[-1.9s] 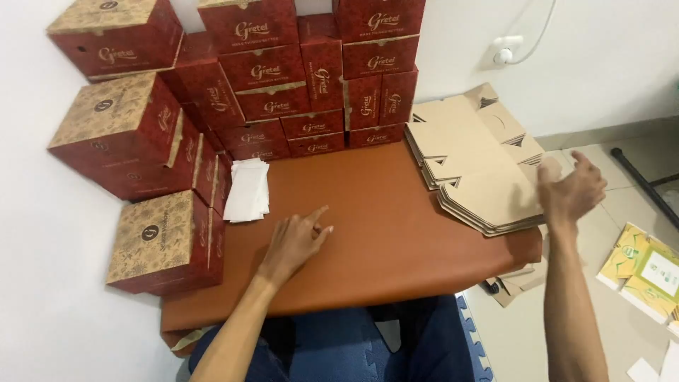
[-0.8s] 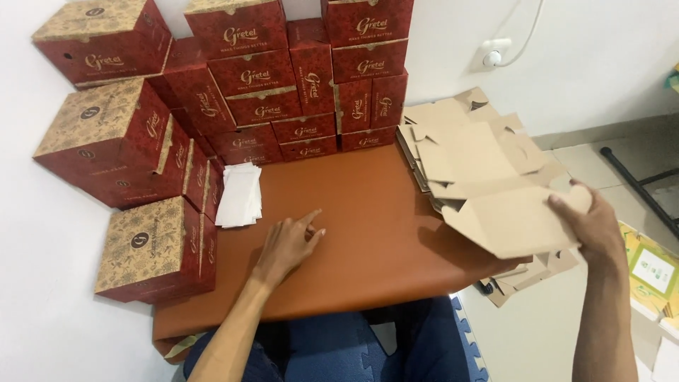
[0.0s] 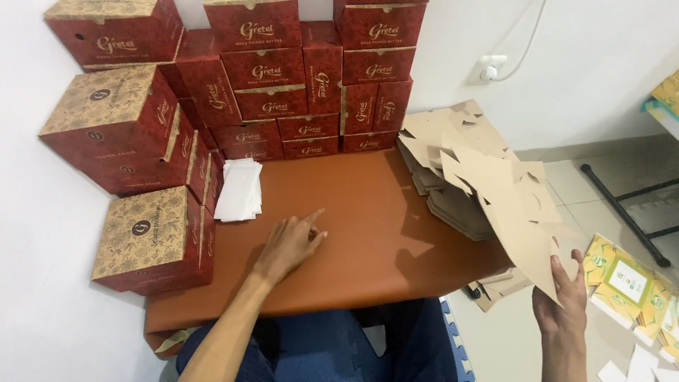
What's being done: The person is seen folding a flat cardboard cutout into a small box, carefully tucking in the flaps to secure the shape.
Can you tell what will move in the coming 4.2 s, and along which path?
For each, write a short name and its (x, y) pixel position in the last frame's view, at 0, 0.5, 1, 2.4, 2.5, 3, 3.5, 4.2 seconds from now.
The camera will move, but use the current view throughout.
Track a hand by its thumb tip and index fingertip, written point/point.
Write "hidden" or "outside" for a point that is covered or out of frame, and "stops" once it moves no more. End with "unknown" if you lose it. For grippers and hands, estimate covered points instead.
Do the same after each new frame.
cardboard box cutout with red printed side: (511, 210) (497, 205) (401, 248) (335, 212) (335, 212) (340, 210) stops
left hand: (321, 235)/(322, 207) (318, 238)/(318, 210) (312, 206)/(298, 197) (277, 200)/(263, 181) (269, 199)/(256, 179) (272, 206)/(263, 187) (292, 216)/(286, 214) (280, 242)/(287, 247)
right hand: (557, 262)/(576, 250) (539, 232)/(572, 218) (450, 278)/(475, 245) (382, 240)/(387, 216) (389, 241)/(391, 222) (392, 239)/(404, 212) (378, 250)/(380, 227) (371, 251)/(361, 243)

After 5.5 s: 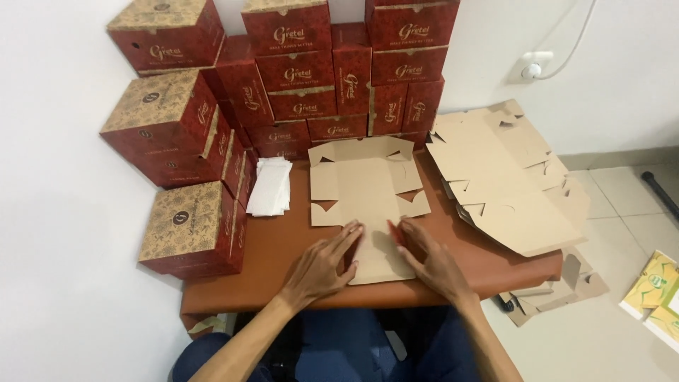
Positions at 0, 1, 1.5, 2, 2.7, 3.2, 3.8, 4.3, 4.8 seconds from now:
left hand: (355, 263)/(363, 228) (354, 289)/(347, 257) (358, 275)/(348, 257) (355, 260)/(346, 252) (341, 233)/(344, 231) (335, 216)/(320, 193) (367, 252)/(360, 220) (360, 239)/(363, 203) (335, 220)/(332, 209)
right hand: (398, 251)/(403, 220) (392, 292)/(394, 258) (387, 269)/(400, 258) (396, 248)/(417, 228) (390, 233)/(382, 214) (388, 233)/(379, 215) (388, 234)/(380, 217) (381, 233)/(374, 214) (403, 223)/(413, 201)

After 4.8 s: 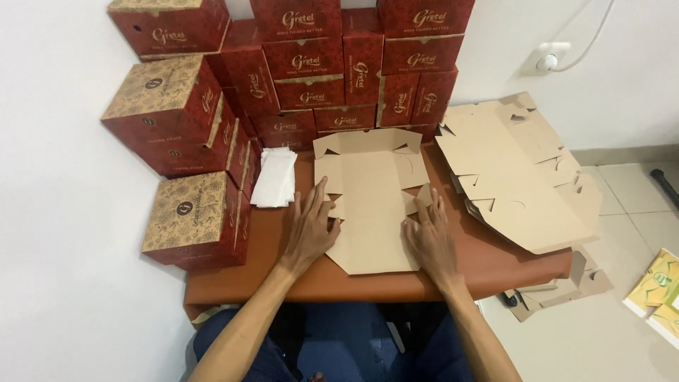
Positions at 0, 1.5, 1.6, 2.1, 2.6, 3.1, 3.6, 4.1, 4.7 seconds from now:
cardboard box cutout with red printed side: (372, 201) (368, 207) (373, 212) (375, 218) (373, 204) (370, 208) stops
left hand: (337, 219)/(334, 208) (342, 283)/(353, 252) (344, 284)/(351, 257) (338, 256)/(341, 251) (339, 222)/(316, 180) (342, 224)/(339, 212) (349, 226)/(352, 206) (347, 229)/(349, 203) (348, 227)/(337, 198)
right hand: (405, 222)/(415, 201) (421, 266)/(420, 263) (418, 271)/(420, 266) (432, 259)/(429, 249) (410, 187)/(423, 172) (390, 198)/(400, 185) (376, 219)/(379, 188) stops

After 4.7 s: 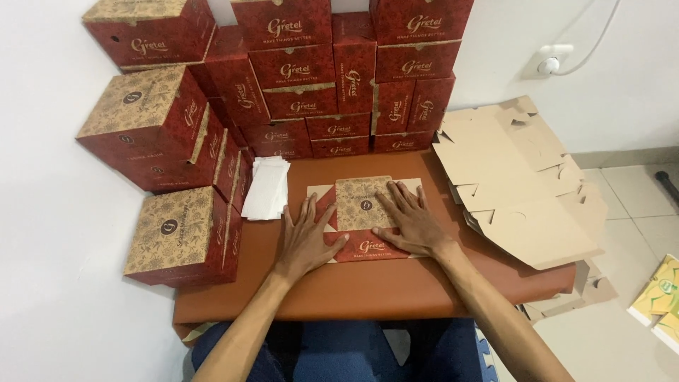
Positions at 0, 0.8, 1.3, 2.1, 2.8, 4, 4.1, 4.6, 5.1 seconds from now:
cardboard box cutout with red printed side: (365, 218) (368, 217) (367, 216) (365, 230) (364, 231) (365, 224) (362, 225) (356, 227) (368, 250)
left hand: (346, 239)/(334, 208) (342, 233)/(325, 187) (328, 213)/(316, 185) (323, 263)/(343, 253) (351, 258)/(345, 243) (333, 256)/(342, 246) (333, 251)/(340, 244) (353, 257)/(329, 217) (325, 262)/(352, 229)
right hand: (373, 232)/(374, 193) (397, 211)/(407, 173) (404, 198)/(410, 179) (408, 240)/(388, 239) (381, 244)/(385, 235) (393, 224)/(392, 208) (393, 221)/(396, 209) (395, 228)/(390, 221) (380, 245)/(370, 225)

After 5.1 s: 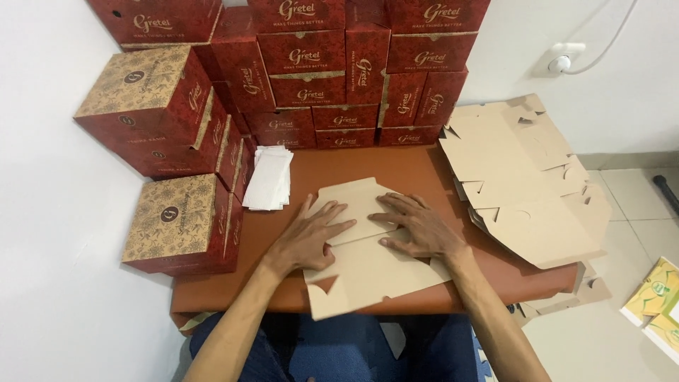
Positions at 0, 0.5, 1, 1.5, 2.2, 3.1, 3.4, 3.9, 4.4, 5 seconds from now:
cardboard box cutout with red printed side: (368, 244) (369, 217) (373, 215) (374, 215) (370, 214) stops
left hand: (324, 255)/(353, 222) (332, 228)/(340, 212) (339, 221)/(332, 223) (352, 248)/(356, 214) (352, 261)/(351, 219) (313, 231)/(302, 249) (335, 251)/(333, 245) (361, 263)/(358, 262) (361, 266)/(367, 245) (341, 269)/(339, 255)
right hand: (381, 240)/(371, 219) (388, 219)/(386, 197) (407, 197)/(417, 202) (413, 197)/(417, 170) (404, 265)/(409, 240) (395, 266)/(393, 258) (394, 264)/(392, 256) (388, 265)/(387, 259) (405, 256)/(409, 221) (419, 253)/(411, 232)

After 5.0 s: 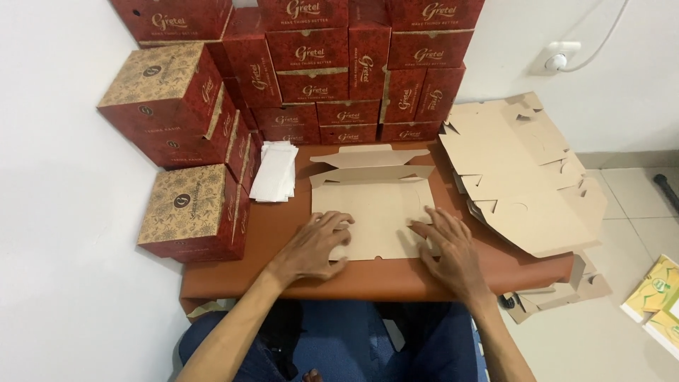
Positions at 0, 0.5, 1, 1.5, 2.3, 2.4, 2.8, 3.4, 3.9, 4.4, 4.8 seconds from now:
left hand: (344, 260)/(341, 246) (356, 282)/(358, 250) (355, 252)/(352, 249) (370, 261)/(370, 216) (378, 270)/(376, 222) (378, 269)/(376, 221) (378, 263)/(377, 221) (373, 244)/(373, 222) (359, 276)/(363, 241) stops
right hand: (419, 245)/(412, 225) (393, 279)/(395, 244) (402, 248)/(407, 244) (383, 236)/(382, 207) (376, 240)/(379, 211) (377, 240)/(380, 211) (377, 238)/(380, 211) (391, 237)/(391, 225) (408, 239)/(404, 226) (424, 200)/(420, 194) (413, 187)/(418, 183)

